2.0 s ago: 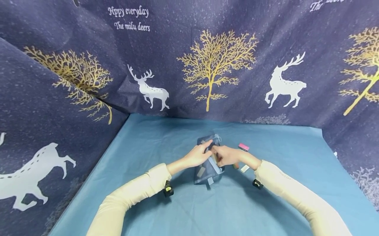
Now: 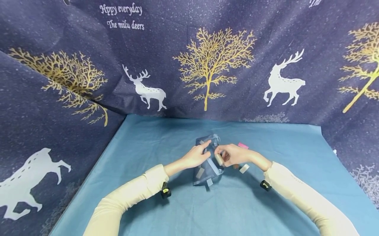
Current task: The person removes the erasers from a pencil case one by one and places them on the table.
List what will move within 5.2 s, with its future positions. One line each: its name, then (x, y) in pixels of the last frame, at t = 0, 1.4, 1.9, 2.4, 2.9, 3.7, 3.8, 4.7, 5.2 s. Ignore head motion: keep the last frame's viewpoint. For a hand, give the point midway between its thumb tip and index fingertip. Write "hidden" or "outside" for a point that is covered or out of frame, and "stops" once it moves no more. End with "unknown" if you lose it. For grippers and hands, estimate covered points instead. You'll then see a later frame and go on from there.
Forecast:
beige eraser: (219, 159) (226, 156) (228, 155) (229, 153) (232, 152) (234, 151) (235, 150) (237, 148) (241, 146)
right hand: (219, 161) (225, 157) (227, 157) (228, 155) (231, 153) (234, 152) (235, 152) (237, 149) (241, 147)

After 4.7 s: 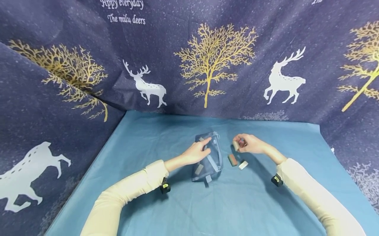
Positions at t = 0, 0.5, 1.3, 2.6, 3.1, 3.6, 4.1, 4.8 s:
beige eraser: (236, 146) (240, 143) (245, 142) (251, 144) (252, 145) (252, 145) hidden hidden
right hand: (236, 146) (241, 144) (244, 142) (252, 146) unknown

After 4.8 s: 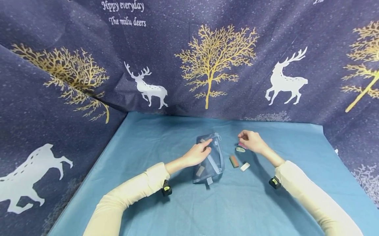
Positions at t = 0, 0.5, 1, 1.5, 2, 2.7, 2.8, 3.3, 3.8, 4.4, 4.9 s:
right hand: (239, 139) (230, 144) (222, 151) (215, 153) (209, 156) (208, 157) (208, 157) (206, 158) (210, 164) (214, 162) (215, 161)

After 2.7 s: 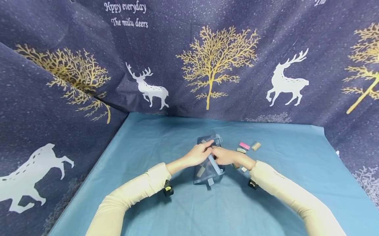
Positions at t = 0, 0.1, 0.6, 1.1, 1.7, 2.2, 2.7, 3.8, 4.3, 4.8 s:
light blue eraser: hidden hidden hidden hidden hidden (216, 160) (217, 158) (226, 156) (234, 155) (238, 155)
right hand: (209, 157) (208, 158) (207, 159) (211, 164) (215, 162) (216, 161) (218, 159) (228, 157) (237, 156) (241, 157)

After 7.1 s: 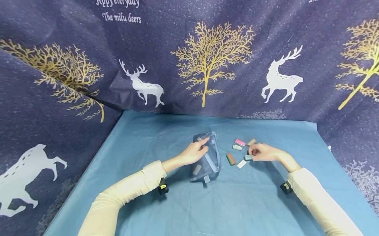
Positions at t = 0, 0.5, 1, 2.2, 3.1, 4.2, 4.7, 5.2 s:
right hand: (253, 159) (253, 159) (249, 156) (234, 149) (224, 149) (210, 152) (203, 153) (208, 155)

